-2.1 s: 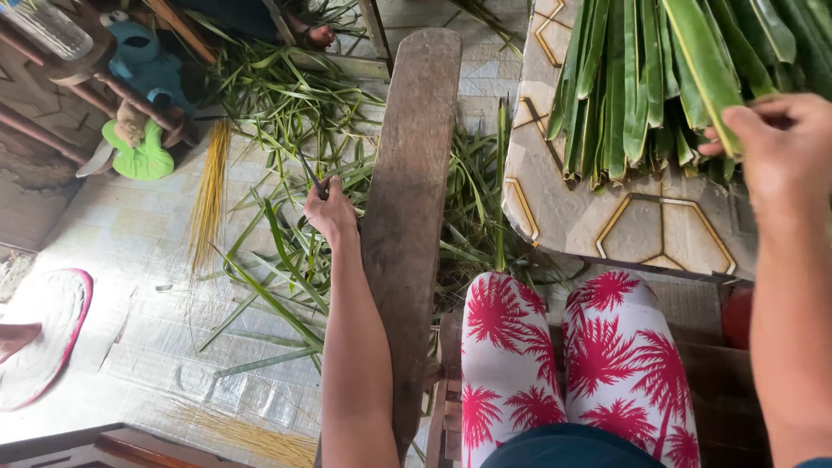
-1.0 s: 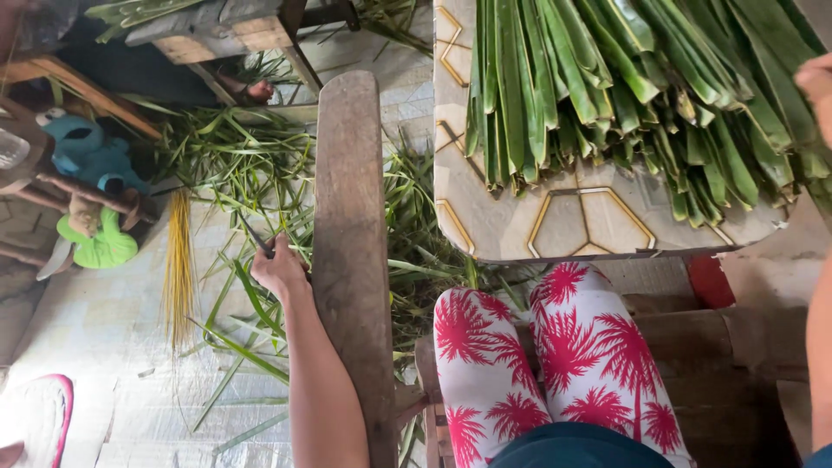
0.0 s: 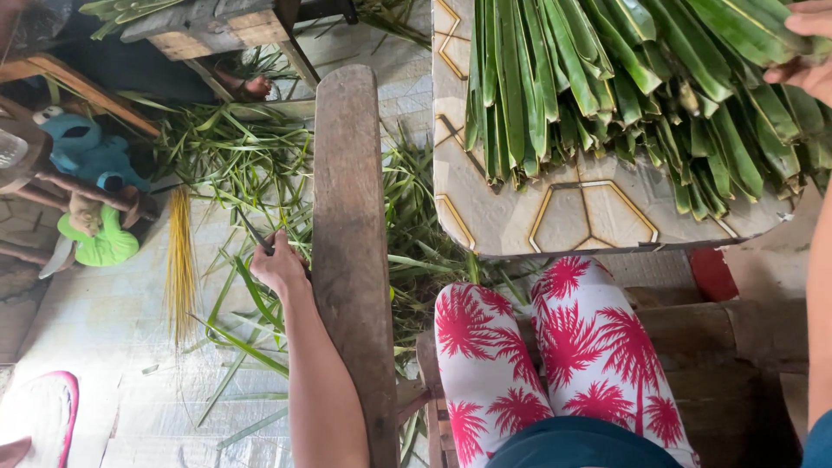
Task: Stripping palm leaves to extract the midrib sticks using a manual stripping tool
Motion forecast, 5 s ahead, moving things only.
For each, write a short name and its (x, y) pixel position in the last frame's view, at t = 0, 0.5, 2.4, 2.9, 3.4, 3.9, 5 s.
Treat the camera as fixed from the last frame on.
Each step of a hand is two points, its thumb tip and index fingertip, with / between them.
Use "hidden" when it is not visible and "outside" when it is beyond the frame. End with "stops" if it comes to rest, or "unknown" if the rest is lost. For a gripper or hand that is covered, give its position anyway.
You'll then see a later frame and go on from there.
small knife with wooden handle: (265, 244) (264, 245) (266, 242) (285, 225) (360, 204) (365, 200) (329, 215)
green palm leaf with midrib: (754, 29) (780, 17) hidden (537, 72) (402, 123) (351, 110) (280, 199)
left hand: (278, 233)/(282, 238) (276, 233)/(282, 234) (275, 230)/(280, 231) (289, 211)/(288, 210) (379, 206)/(375, 197) (379, 200)/(381, 193) (348, 199)/(355, 213)
right hand: (791, 48)/(789, 19) (800, 14)/(784, 23) (756, 7)/outside (556, 79)/(551, 77) (489, 187)/(483, 192) (394, 167)/(396, 167) (439, 232)/(431, 233)

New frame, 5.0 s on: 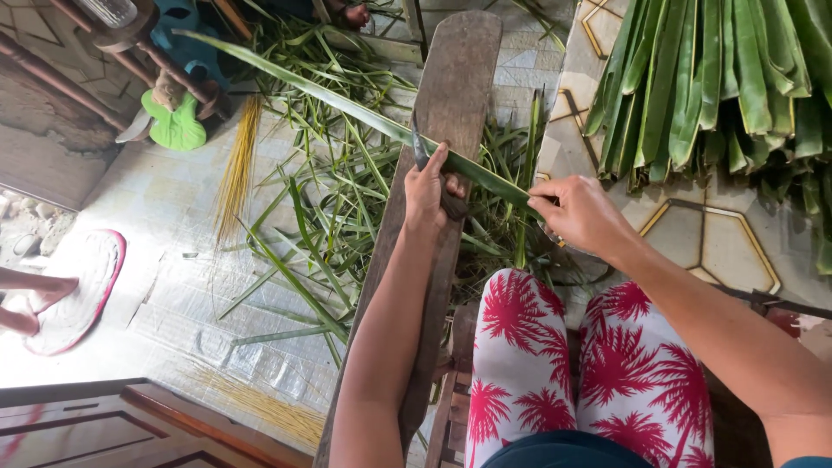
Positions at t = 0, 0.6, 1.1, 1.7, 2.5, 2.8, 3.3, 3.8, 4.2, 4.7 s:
small knife with wooden handle: (421, 156) (404, 161) (474, 167) (487, 166) (490, 165) (488, 169) (487, 170) (454, 197) (438, 183) (432, 177)
green palm leaf with midrib: (383, 124) (353, 122) (454, 59) (453, 64) (451, 61) (427, 69) (432, 66) (370, 85) (349, 105) (396, 121)
left hand: (447, 145)/(446, 162) (418, 142)/(428, 158) (476, 155)/(492, 162) (486, 165)/(501, 156) (487, 165)/(503, 161) (488, 166)/(502, 165) (488, 165)/(498, 170) (466, 159)/(471, 162) (447, 158)/(451, 160) (441, 151)/(447, 156)
right hand: (538, 206)/(526, 204) (511, 182)/(490, 164) (509, 138)/(500, 149) (510, 140)/(520, 168) (512, 140)/(525, 159) (511, 147)/(524, 157) (507, 155)/(517, 163) (500, 178)/(502, 184) (506, 185)/(506, 189) (578, 212)/(579, 218)

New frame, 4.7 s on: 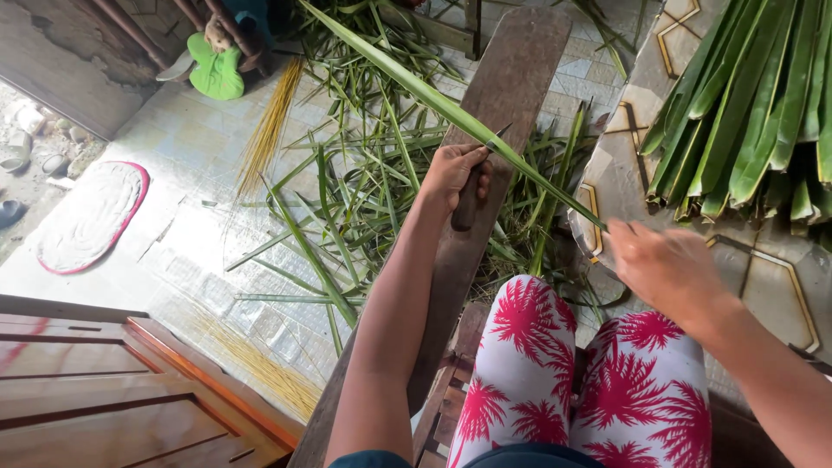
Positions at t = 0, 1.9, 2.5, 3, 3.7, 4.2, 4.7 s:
small knife with wooden handle: (473, 175) (378, 179) (338, 196) (362, 126) (534, 156) (549, 161) (336, 48)
green palm leaf with midrib: (449, 110) hidden hidden (637, 76) (535, 84) (596, 90) outside
thin green leaf strip: hidden hidden hidden (546, 191) (463, 145) (461, 167) (416, 134)
left hand: (488, 150)/(493, 156) (366, 154)/(366, 158) (307, 192)/(317, 187) (379, 114)/(375, 117) (542, 162)/(545, 141) (547, 173)/(545, 163) (348, 30)/(356, 35)

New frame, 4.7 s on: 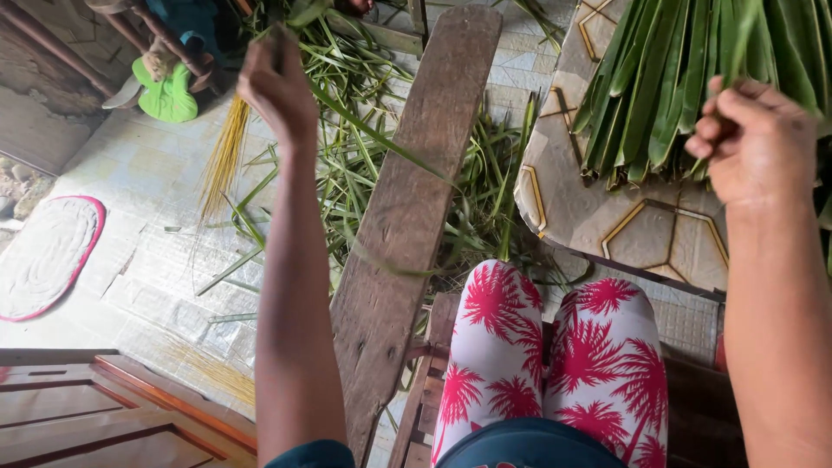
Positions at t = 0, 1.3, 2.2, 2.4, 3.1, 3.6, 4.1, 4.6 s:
small knife with wooden handle: (274, 49) (335, 105) (497, 194) (478, 179) (476, 161) (471, 144) (487, 157) (498, 165)
green palm leaf with midrib: (744, 45) (521, 139) (556, 221) (531, 202) (561, 163) (551, 175) (542, 178) (548, 184)
left hand: (283, 31)/(293, 36) (358, 65)/(356, 83) (531, 176)/(526, 188) (508, 160)/(503, 174) (481, 146)/(485, 145) (471, 132)/(477, 120) (494, 139)/(498, 120) (505, 150)/(512, 134)
right hand: (713, 102)/(710, 88) (623, 257)/(598, 250) (544, 236)/(540, 226) (509, 200)/(521, 210) (547, 117)/(524, 126) (535, 142)/(524, 125) (525, 152)/(516, 148) (512, 155)/(516, 146)

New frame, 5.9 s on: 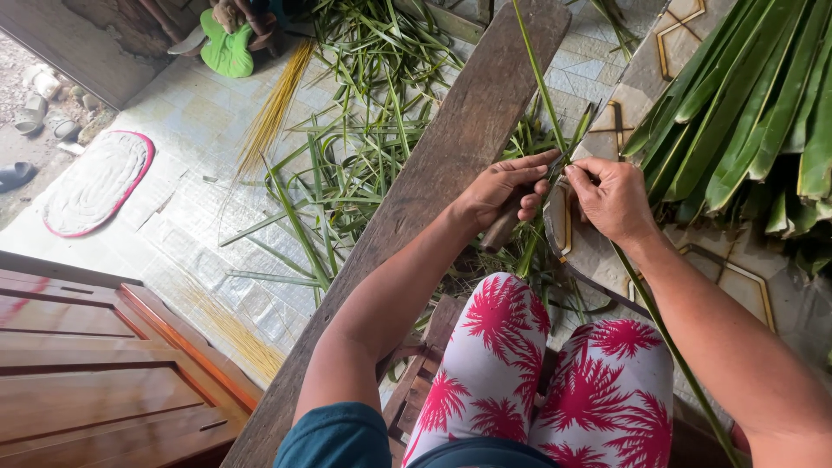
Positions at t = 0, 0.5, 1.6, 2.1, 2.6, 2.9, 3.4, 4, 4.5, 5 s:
small knife with wooden handle: (525, 195) (519, 186) (379, 125) (391, 124) (539, 181) (538, 190) (539, 188) (511, 179) (451, 156) (452, 163)
green palm leaf with midrib: (601, 221) (607, 231) (588, 235) (606, 228) (611, 233) (609, 237) (610, 243) (601, 247) (616, 288) (605, 248)
left hand: (544, 169)/(556, 152) (535, 155)/(544, 140) (370, 94)/(372, 79) (392, 96)/(391, 72) (557, 158)/(562, 145) (560, 168)/(566, 159) (557, 167)/(561, 164) (527, 144)/(529, 141) (459, 113)/(459, 110) (475, 122)/(479, 113)
right hand: (570, 167)/(563, 173) (567, 173)/(560, 173) (543, 195)/(537, 200) (569, 162)/(570, 159) (570, 169)/(572, 163) (567, 176)/(572, 170) (563, 180)/(570, 172) (550, 185)/(557, 175) (539, 195)/(543, 191) (558, 176)/(554, 176)

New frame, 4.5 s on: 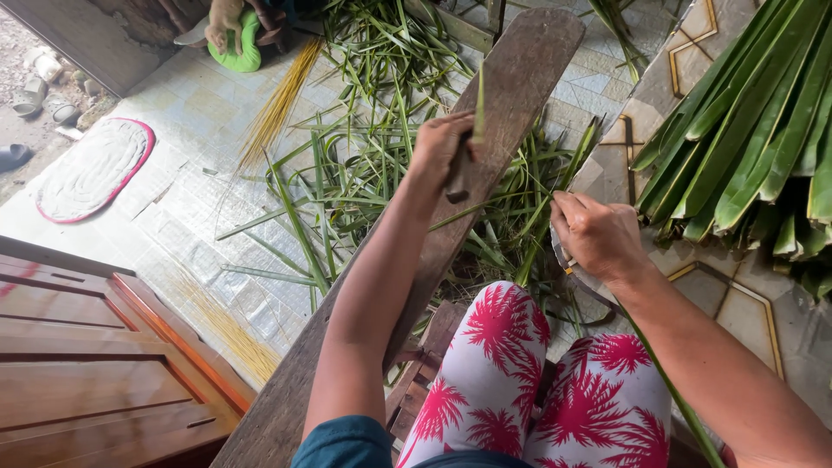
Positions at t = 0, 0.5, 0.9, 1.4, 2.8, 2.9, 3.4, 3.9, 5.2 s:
small knife with wooden handle: (462, 162) (463, 170) (509, 192) (493, 170) (546, 204) (543, 204) (473, 166) (491, 184) (435, 150)
green palm leaf with midrib: (621, 302) (613, 261) (594, 259) (604, 243) (616, 262) (615, 262) (610, 272) (608, 257) (602, 268)
left hand: (473, 121)/(472, 117) (489, 130)/(493, 122) (535, 163)/(545, 155) (505, 130)/(511, 119) (566, 181)/(571, 175) (564, 178)/(567, 173) (481, 129)/(481, 122) (515, 151)/(522, 143) (445, 108)/(450, 98)
right hand: (549, 205)/(552, 202) (569, 188)/(565, 187) (556, 189)/(559, 181) (558, 193)/(567, 189) (573, 184)/(577, 179) (572, 186)/(574, 180) (550, 203)/(555, 198) (559, 182)/(572, 179) (535, 210)/(546, 206)

